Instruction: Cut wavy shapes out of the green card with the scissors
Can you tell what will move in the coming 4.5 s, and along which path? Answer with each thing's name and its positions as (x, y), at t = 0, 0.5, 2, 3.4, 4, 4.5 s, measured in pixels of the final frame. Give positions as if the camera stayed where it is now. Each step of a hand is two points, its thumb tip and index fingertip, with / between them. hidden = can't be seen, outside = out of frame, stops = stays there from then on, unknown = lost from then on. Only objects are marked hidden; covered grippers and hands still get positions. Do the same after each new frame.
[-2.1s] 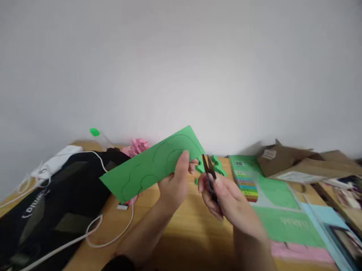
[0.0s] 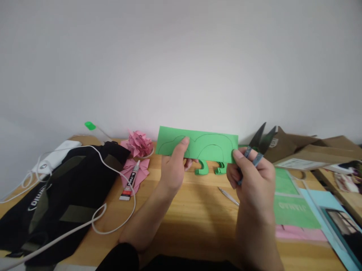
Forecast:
green card with drawn wavy outlines: (197, 145) (187, 149) (163, 155) (162, 158) (161, 160) (161, 161)
small scissors with dark blades and blue-grey handles: (254, 153) (244, 158) (217, 171) (217, 168) stops
left hand: (188, 136)/(188, 152) (206, 147)/(209, 167) (187, 141)/(196, 167) (187, 142)/(197, 167) (187, 143)/(197, 168) (188, 143)/(199, 170)
right hand: (235, 150)/(237, 160) (224, 155)/(224, 169) (217, 164)/(213, 186) (219, 162)/(218, 185) (219, 162)/(219, 186) (221, 162)/(224, 189)

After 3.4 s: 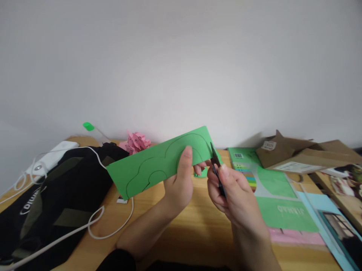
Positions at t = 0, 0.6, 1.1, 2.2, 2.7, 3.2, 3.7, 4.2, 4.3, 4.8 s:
green card with drawn wavy outlines: (163, 161) (162, 163) (162, 164) (167, 160) (168, 160) (169, 160) (172, 157) stops
small scissors with dark blades and blue-grey handles: (218, 171) (218, 170) (219, 171) (223, 167) (224, 168) (224, 167) stops
left hand: (188, 145)/(198, 170) (189, 145)/(198, 171) (190, 146)/(200, 174) (197, 147)/(209, 173) (198, 148)/(206, 177) (199, 147)/(205, 179) (202, 148)/(208, 175) (203, 149)/(209, 179) stops
right hand: (220, 165)/(219, 189) (221, 165)/(220, 189) (223, 166)/(225, 192) (226, 161)/(225, 187) (227, 165)/(229, 191) (228, 166)/(229, 192) (228, 162)/(227, 187) stops

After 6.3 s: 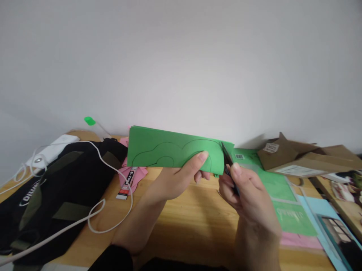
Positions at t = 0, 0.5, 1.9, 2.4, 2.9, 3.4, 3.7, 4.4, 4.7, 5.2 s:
small scissors with dark blades and blue-grey handles: (229, 167) (229, 167) (235, 168) (234, 166) (233, 168) (236, 171) (234, 169) (233, 170) stops
left hand: (207, 151)/(206, 180) (206, 151)/(203, 179) (211, 159)/(204, 184) (212, 158)/(205, 183) (212, 159)/(204, 184) (212, 157)/(199, 184) (210, 157)/(198, 183) (210, 159)/(201, 183) (209, 160)/(200, 185) (208, 161)/(200, 186)
right hand: (234, 164)/(235, 190) (233, 164)/(233, 190) (239, 163)/(232, 190) (238, 161)/(231, 187) (239, 163)/(236, 190) (239, 164)/(233, 189) (239, 162)/(235, 191) (236, 166)/(241, 194) (236, 167)/(243, 197) (234, 164)/(243, 192)

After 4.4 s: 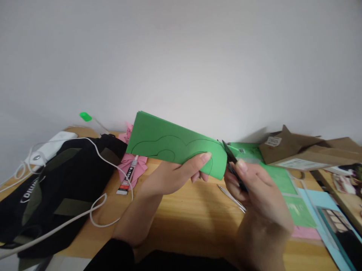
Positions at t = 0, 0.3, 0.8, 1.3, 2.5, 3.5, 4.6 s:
green card with drawn wavy outlines: (177, 145) (176, 145) (176, 147) (175, 152) (165, 155) stops
small scissors with dark blades and blue-grey handles: (234, 165) (234, 165) (232, 163) (235, 163) (232, 156) (236, 162) (236, 162)
left hand: (210, 154)/(200, 179) (209, 155)/(199, 180) (208, 156)/(199, 182) (210, 158)/(197, 185) (202, 154)/(199, 186) stops
right hand: (238, 160)/(242, 189) (238, 162)/(244, 192) (236, 158)/(244, 187) (241, 158)/(248, 191) (235, 151)/(249, 190) (238, 156)/(259, 195) (238, 158)/(257, 195)

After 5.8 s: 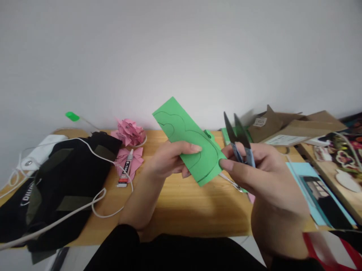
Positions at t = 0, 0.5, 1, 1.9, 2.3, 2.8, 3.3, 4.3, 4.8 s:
green card with drawn wavy outlines: (188, 139) (209, 136) (209, 130) (193, 124) (192, 123) (181, 121) (174, 122) (176, 130) (176, 128)
small scissors with dark blades and blue-grey handles: (241, 148) (257, 156) (251, 153) (257, 156) (254, 159) (225, 182) (234, 174) (231, 173) (231, 170)
left hand: (203, 148)/(186, 168) (218, 147)/(215, 155) (224, 151)/(215, 170) (214, 144)/(205, 167) (214, 143)/(216, 154) (204, 130)/(210, 134) (206, 142)/(217, 135) (205, 143)/(218, 145) (204, 144)/(214, 145)
right hand: (217, 159)/(231, 174) (228, 163)/(232, 171) (242, 166)/(248, 177) (222, 161)/(230, 162) (225, 158)/(231, 161) (228, 174)/(211, 195) (240, 162)/(221, 188) (236, 160)/(221, 189) (236, 162)/(225, 192)

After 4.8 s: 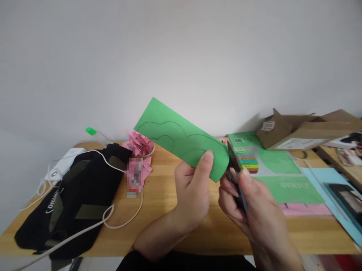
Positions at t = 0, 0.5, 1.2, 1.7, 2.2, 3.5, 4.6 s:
green card with drawn wavy outlines: (181, 138) (183, 136) (182, 133) (184, 133) (192, 133) stops
small scissors with dark blades and blue-grey handles: (236, 176) (235, 172) (234, 168) (235, 171) (239, 174) (239, 171) (236, 170)
left hand: (208, 151)/(218, 152) (212, 151)/(227, 159) (212, 151)/(223, 163) (212, 149)/(214, 173) (216, 152)/(220, 173) (218, 154)/(222, 176) (216, 155)/(218, 178)
right hand: (241, 168)/(233, 199) (240, 166)/(238, 199) (237, 168)/(238, 201) (240, 170)/(240, 202) (242, 169)/(237, 198) (242, 166)/(244, 197) (238, 166)/(248, 199)

